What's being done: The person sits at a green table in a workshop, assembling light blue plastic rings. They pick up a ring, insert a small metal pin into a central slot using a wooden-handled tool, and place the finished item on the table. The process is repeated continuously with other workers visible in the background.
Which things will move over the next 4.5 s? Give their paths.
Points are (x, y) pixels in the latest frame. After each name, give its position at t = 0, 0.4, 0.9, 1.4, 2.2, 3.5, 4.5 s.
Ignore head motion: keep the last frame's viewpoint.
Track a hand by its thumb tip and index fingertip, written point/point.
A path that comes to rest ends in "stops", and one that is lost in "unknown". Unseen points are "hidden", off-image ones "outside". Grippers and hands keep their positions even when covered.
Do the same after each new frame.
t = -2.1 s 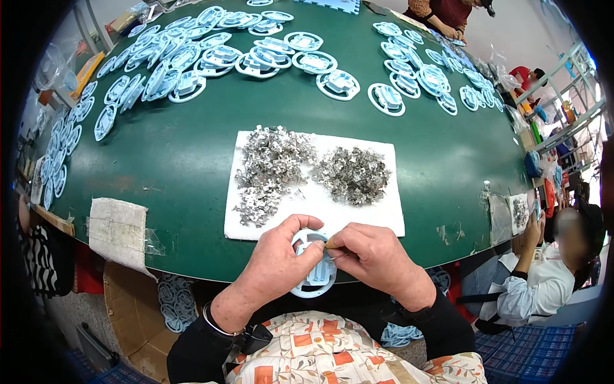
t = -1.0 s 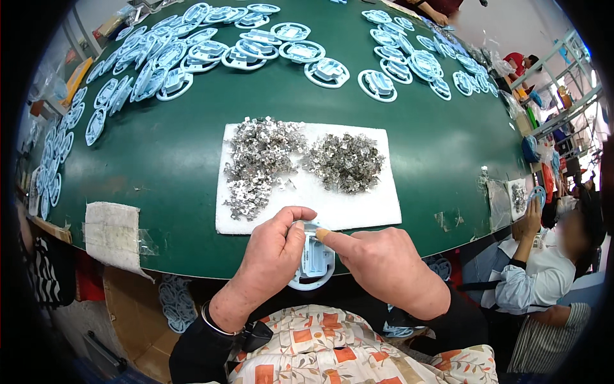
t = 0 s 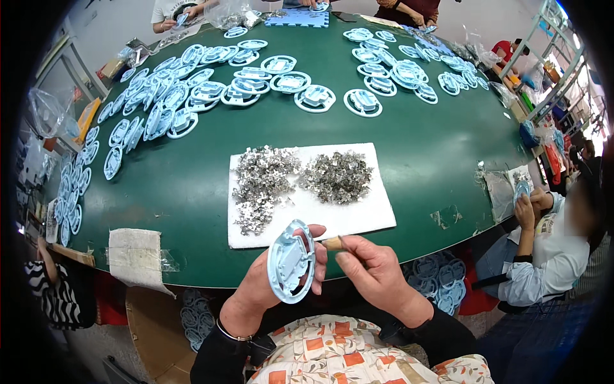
light blue plastic ring: (292, 261) (298, 260) (332, 278) (311, 270) (325, 271) (324, 258) (326, 260)
thin metal pick tool: (342, 242) (318, 282) (353, 256) (332, 202) (357, 214) (345, 248) (374, 235)
left hand: (288, 239)/(323, 231) (297, 242)/(321, 230) (327, 266)/(333, 251) (302, 247)/(313, 238) (332, 241)/(331, 240) (324, 234)/(320, 222) (322, 236)/(324, 225)
right hand: (342, 254)/(329, 243) (317, 293)/(309, 264) (355, 262)/(349, 262) (330, 207)/(330, 201) (340, 234)/(338, 233) (345, 253)/(349, 248) (358, 245)/(360, 236)

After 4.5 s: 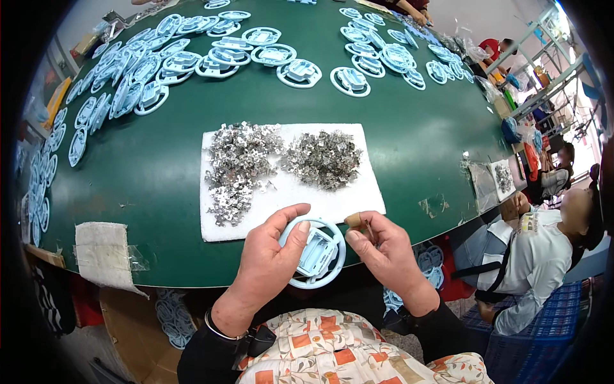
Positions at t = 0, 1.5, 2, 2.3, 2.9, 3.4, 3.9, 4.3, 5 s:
light blue plastic ring: (312, 252) (307, 262) (308, 270) (306, 272) (309, 283) (320, 280) (323, 274) (322, 271) (318, 250)
thin metal pick tool: (365, 225) (359, 223) (314, 206) (277, 185) (325, 229) (343, 217) (355, 215) (352, 211) (351, 229)
left hand: (307, 226)/(309, 212) (303, 238)/(335, 247) (296, 263)/(299, 236) (285, 249)/(297, 239) (316, 252)/(308, 249) (320, 240)/(318, 244) (321, 236)/(318, 241) (315, 230)/(315, 238) (304, 230)/(310, 218)
right hand: (348, 235)/(348, 225) (331, 250)/(332, 238) (305, 213)/(306, 199) (284, 191)/(288, 184) (334, 250)/(331, 242) (345, 242)/(342, 237) (351, 244)/(347, 240) (346, 235)/(340, 236) (347, 239)/(349, 234)

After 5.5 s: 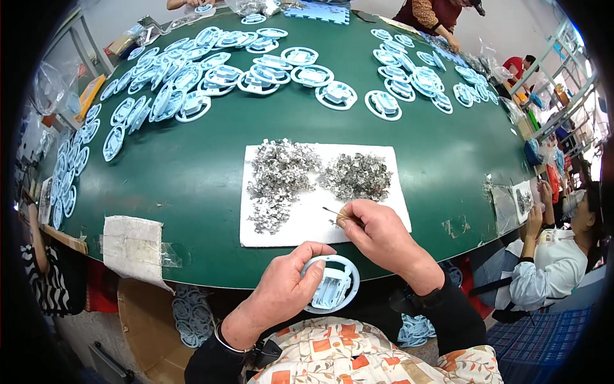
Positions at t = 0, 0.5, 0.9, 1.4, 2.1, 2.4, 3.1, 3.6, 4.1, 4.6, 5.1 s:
light blue plastic ring: (328, 284) (312, 274) (312, 274) (304, 271) (321, 263) (325, 265) stops
thin metal pick tool: (341, 215) (306, 206) (300, 214) (312, 200) (355, 224) (338, 240) (329, 241) (356, 246) hidden hidden hidden
left hand: (319, 264)/(326, 256) (304, 258)/(309, 249) (305, 258)/(311, 250) (298, 245)/(305, 242) (317, 232)/(323, 232) (318, 231)/(326, 229) stops
right hand: (346, 223)/(350, 219) (308, 213)/(308, 205) (310, 220)/(308, 214) (314, 215)/(316, 209) (343, 239)/(347, 239) (339, 252)/(345, 249) (338, 250)/(339, 242) (358, 260)/(351, 237) (362, 258)/(340, 243) (355, 264)/(343, 244) (366, 254)/(346, 241)

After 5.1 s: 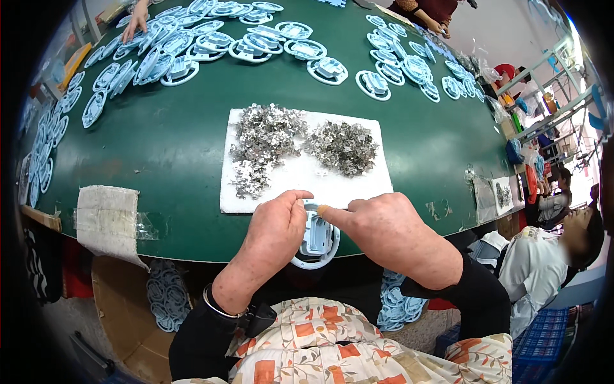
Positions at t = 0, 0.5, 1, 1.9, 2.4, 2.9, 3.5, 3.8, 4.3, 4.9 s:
light blue plastic ring: (313, 235) (311, 234) (351, 261) (335, 241) (332, 238) (329, 237) (244, 259) (141, 296) hidden hidden
thin metal pick tool: hidden (341, 209) (370, 224) (393, 226) (389, 225) (376, 212) (411, 199) (435, 188) (441, 152) (455, 102)
left hand: (300, 199)/(307, 197) (296, 203)/(309, 199) (327, 250)/(341, 224) (337, 235)/(341, 232) (339, 228)/(358, 217) (336, 232)/(358, 223) (230, 234)/(298, 240) (130, 284)/(145, 273) (214, 283)/(219, 279) (451, 269)/(463, 247)
right hand: (353, 226)/(333, 211) (351, 221)/(355, 207) (363, 236)/(355, 239) (401, 239)/(385, 228) (379, 234)/(376, 224) (352, 230)/(359, 211) (403, 205)/(389, 214) (432, 191)/(415, 199) (439, 148)/(426, 155) (451, 105)/(442, 117)

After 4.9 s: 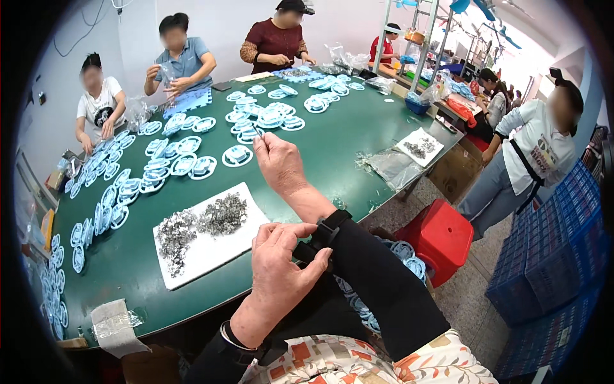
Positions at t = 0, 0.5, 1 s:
left hand: (320, 252)/(309, 231) (314, 235)/(304, 208) (313, 250)/(307, 227)
right hand: (254, 139)/(260, 151) (260, 139)/(267, 141) (249, 155)/(252, 156)

